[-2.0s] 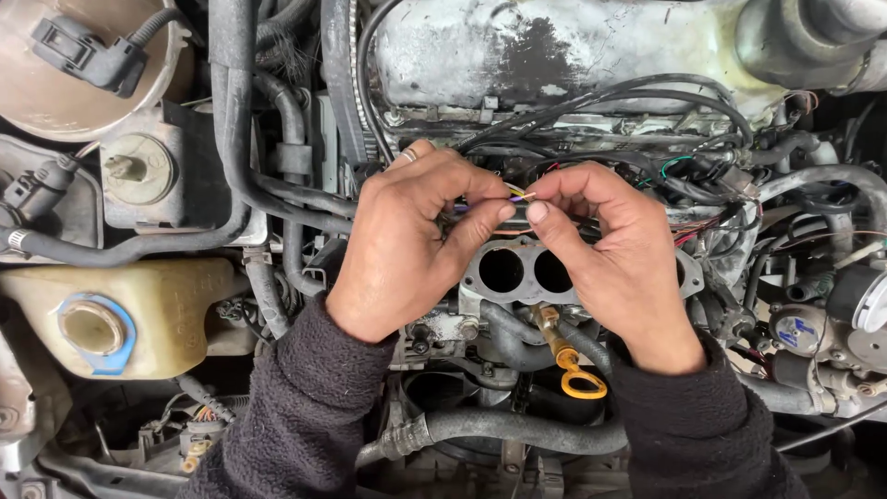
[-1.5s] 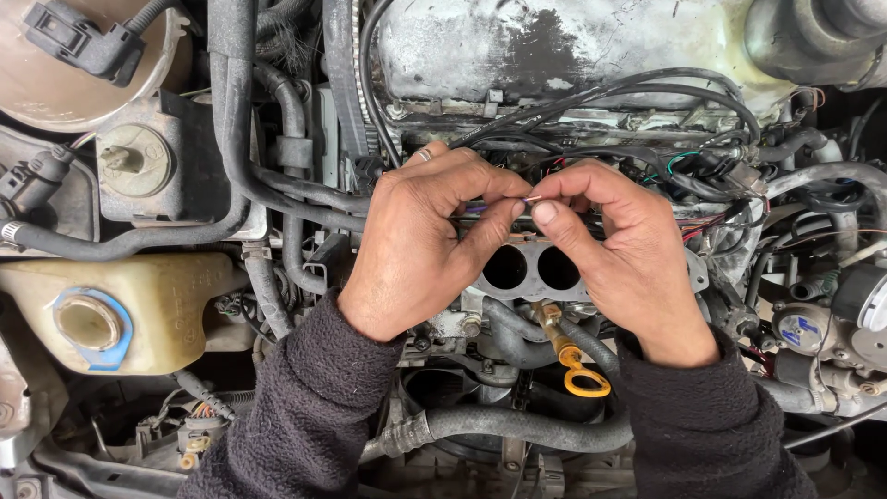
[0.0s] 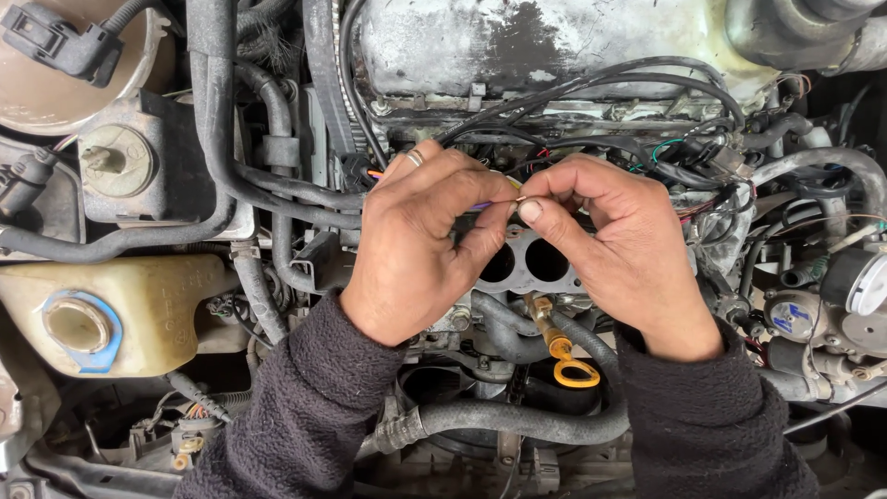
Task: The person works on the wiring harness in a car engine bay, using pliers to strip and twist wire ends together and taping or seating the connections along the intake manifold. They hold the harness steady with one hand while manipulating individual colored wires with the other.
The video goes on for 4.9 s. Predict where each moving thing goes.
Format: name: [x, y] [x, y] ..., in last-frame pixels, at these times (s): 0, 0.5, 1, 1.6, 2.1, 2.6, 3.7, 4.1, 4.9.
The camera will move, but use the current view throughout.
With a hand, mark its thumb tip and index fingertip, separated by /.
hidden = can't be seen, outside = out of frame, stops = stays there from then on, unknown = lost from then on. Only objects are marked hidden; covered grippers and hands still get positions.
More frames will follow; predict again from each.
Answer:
red-handled cutting pliers: hidden hidden outside outside [68, 430] [278, 300] [280, 316] [284, 340] [275, 313]
black connector with purple and orange wires: [474, 208] [437, 219] [417, 241] [395, 264] [381, 263] [384, 261] [418, 257] [405, 270] [424, 266]
left hand: [506, 207]/[506, 196] [490, 202]/[502, 168] [425, 181]/[419, 182] [40, 475]/outside [232, 463]/[231, 388] [348, 327]/[315, 297] [345, 342]/[321, 321] [342, 367]/[322, 358] [331, 345]/[294, 298]
right hand: [524, 209]/[526, 202] [507, 236]/[528, 175] [420, 186]/[433, 179] [415, 223]/[406, 210] [393, 237]/[389, 226] [388, 242]/[388, 225] [375, 251]/[378, 241] [367, 263]/[369, 252] [374, 266]/[379, 252]

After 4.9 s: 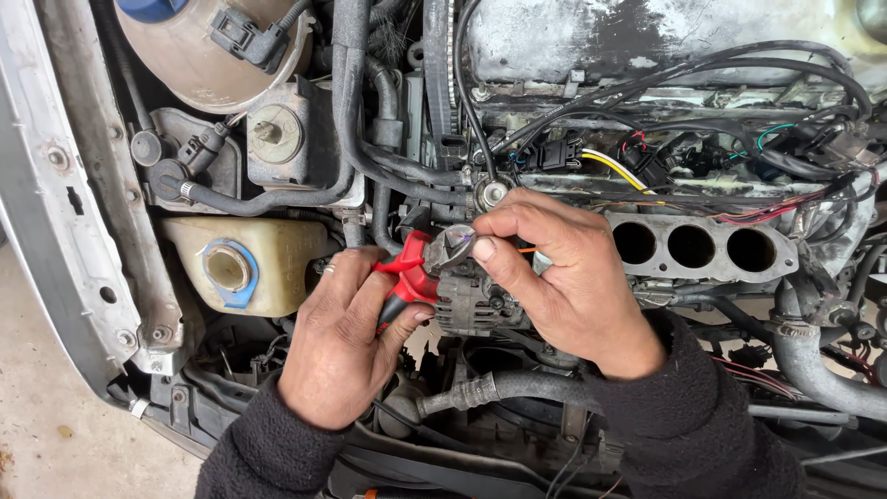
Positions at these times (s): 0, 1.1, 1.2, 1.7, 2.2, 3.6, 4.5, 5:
red-handled cutting pliers: [413, 270] [416, 307] [416, 305] [419, 319] [407, 321] [75, 274] [93, 275] [93, 275]
black connector with purple and orange wires: [521, 249] [495, 261] [486, 259] [504, 274] [490, 257] [492, 267] [516, 242] [514, 238]
left hand: [426, 315]/[400, 269] [437, 350]/[420, 335] [436, 348]/[419, 333] [444, 357]/[426, 335] [437, 353]/[426, 335] [129, 304]/[90, 323] [419, 320]/[414, 324] [433, 333]/[420, 318]
right hand: [476, 245]/[480, 234] [464, 265]/[472, 256] [456, 283]/[474, 252] [453, 293]/[492, 276] [442, 297]/[489, 266] [466, 282]/[474, 274] [456, 313]/[460, 304] [462, 313]/[465, 303]

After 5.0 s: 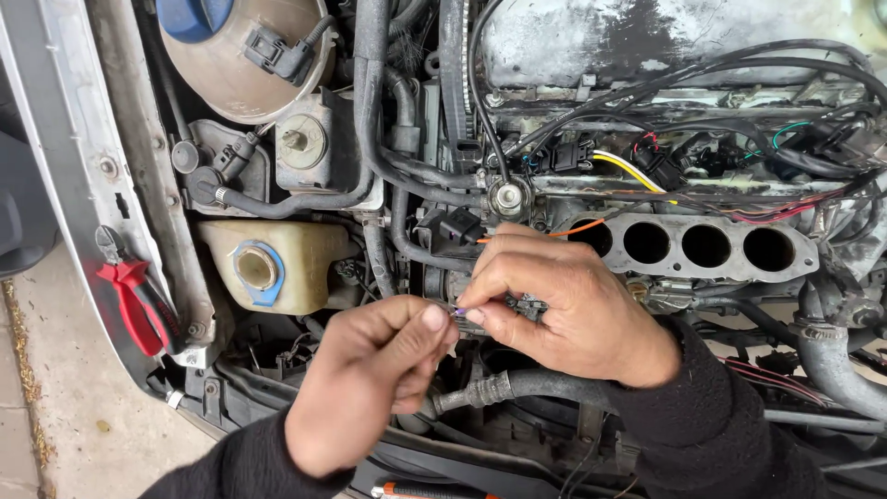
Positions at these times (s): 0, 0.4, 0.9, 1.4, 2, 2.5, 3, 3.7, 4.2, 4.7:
black connector with purple and orange wires: [527, 241] [525, 238] [484, 226] [526, 265] [570, 251] [586, 229] [578, 203] [574, 210] [574, 210] [564, 211]
thin dark harness wire: [679, 207] [679, 207] [679, 207] [685, 199] [691, 189] [688, 205] [691, 204] [687, 200] stops
left hand: [449, 334]/[436, 319] [435, 331]/[447, 350] [478, 283]/[466, 247] [536, 217]/[515, 190] [606, 218]/[606, 167] [614, 210]/[619, 153] [617, 195]/[626, 180] [617, 213]/[629, 188] [619, 207]/[620, 199] [607, 207]/[615, 200]
right hand: [477, 315]/[479, 305] [479, 315]/[481, 303] [480, 281]/[487, 255] [633, 191]/[649, 159] [647, 192]/[648, 171] [636, 207]/[636, 191] [637, 198]/[641, 185] [644, 205]/[648, 198] [687, 179]/[646, 168] [741, 154]/[720, 135]

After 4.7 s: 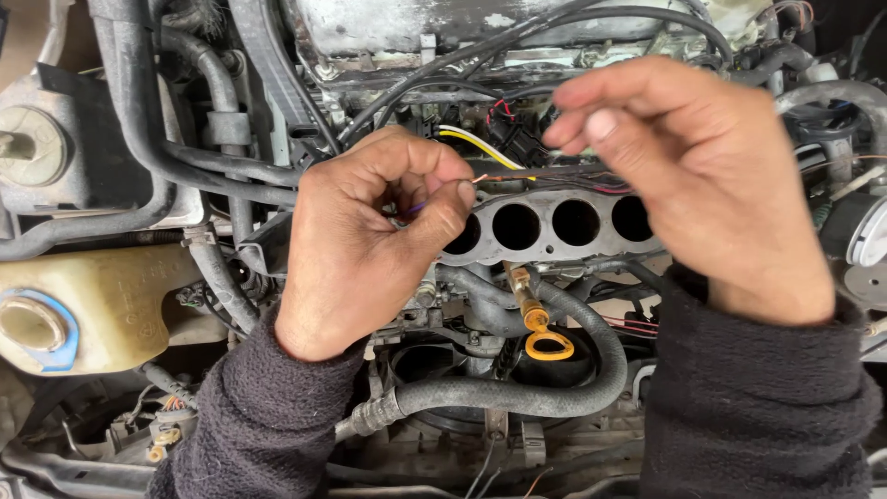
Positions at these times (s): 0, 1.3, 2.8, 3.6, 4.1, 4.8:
thin dark harness wire: [547, 180] [547, 180] [547, 180] [564, 167] [580, 161] [575, 163]
left hand: [460, 199]/[465, 190] [453, 190]/[453, 185] [414, 207]/[415, 204] [476, 200]/[472, 185] [498, 183]/[481, 146] [493, 178]/[486, 163]
right hand: [588, 124]/[565, 103] [698, 82]/[701, 54] [545, 163]/[547, 120] [507, 160]/[512, 136] [517, 173]/[512, 151] [516, 174]/[515, 163]

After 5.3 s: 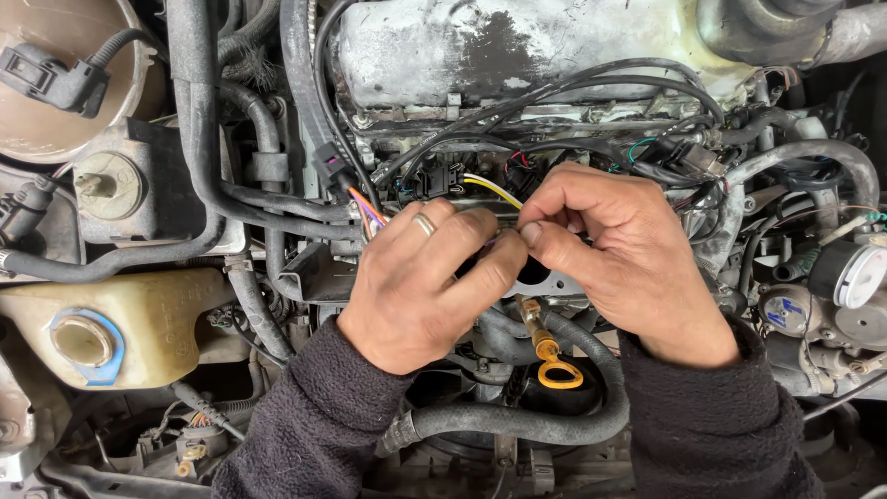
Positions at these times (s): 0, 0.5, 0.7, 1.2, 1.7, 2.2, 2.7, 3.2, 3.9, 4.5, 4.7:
black connector with purple and orange wires: [366, 208] [365, 202] [345, 188] [458, 265] [332, 227] [452, 278] [378, 217] [398, 230] [397, 239] [408, 249] [402, 247]
thin dark harness wire: [571, 227] [553, 231] [556, 232] [554, 244] [566, 234] [556, 245] [605, 233] [612, 253] [614, 264] stops
left hand: [500, 266]/[517, 238] [494, 244]/[491, 227] [498, 262]/[492, 247] [491, 245]/[499, 243] [488, 268]/[498, 246] [490, 246]/[495, 249] [521, 274]/[530, 248] [536, 260]/[534, 243] [540, 265]/[540, 250] [553, 275]/[557, 266] [549, 264]/[556, 257]
right hand: [522, 238]/[525, 238] [516, 233]/[522, 224] [524, 237]/[526, 229] [507, 230]/[515, 221] [522, 232]/[528, 227] [510, 238]/[513, 223] [549, 252]/[558, 248] [565, 244]/[573, 222] [565, 265]/[577, 239] [571, 264]/[580, 253] [580, 263]/[574, 242]

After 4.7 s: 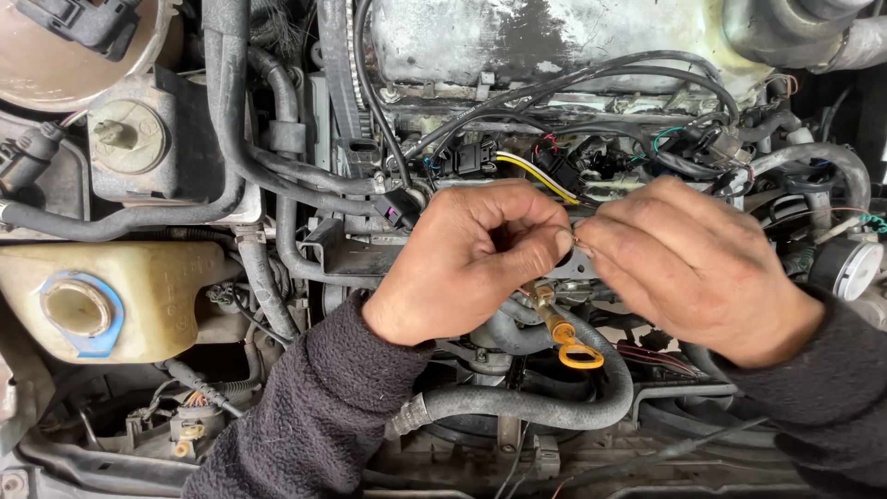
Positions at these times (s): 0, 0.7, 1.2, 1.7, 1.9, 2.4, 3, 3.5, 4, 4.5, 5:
black connector with purple and orange wires: [410, 222] [419, 238] [423, 195] [415, 212] [415, 216] [416, 213] [423, 206] [404, 181] [400, 183] [404, 177] [393, 184]
thin dark harness wire: [622, 244] [624, 240] [624, 244] [624, 248] [623, 241] hidden hidden [611, 226] [596, 227] [622, 227] [603, 225]
left hand: [562, 243]/[569, 236] [574, 254]/[579, 238] [567, 275]/[589, 240] [567, 252]/[571, 228] [566, 254]/[569, 225] [555, 268]/[581, 222] [559, 276]/[579, 239] [546, 249]/[562, 220] [546, 250]/[558, 216] [542, 251]/[556, 218] [533, 247]/[548, 216]
right hand: [591, 244]/[588, 221] [589, 238]/[603, 233] [607, 245]/[581, 263] [585, 246]/[594, 217] [588, 241]/[595, 219] [596, 233]/[583, 241] [607, 244]/[599, 257] [613, 238]/[628, 213] [596, 228]/[606, 204] [590, 233]/[592, 208] [565, 242]/[579, 203]

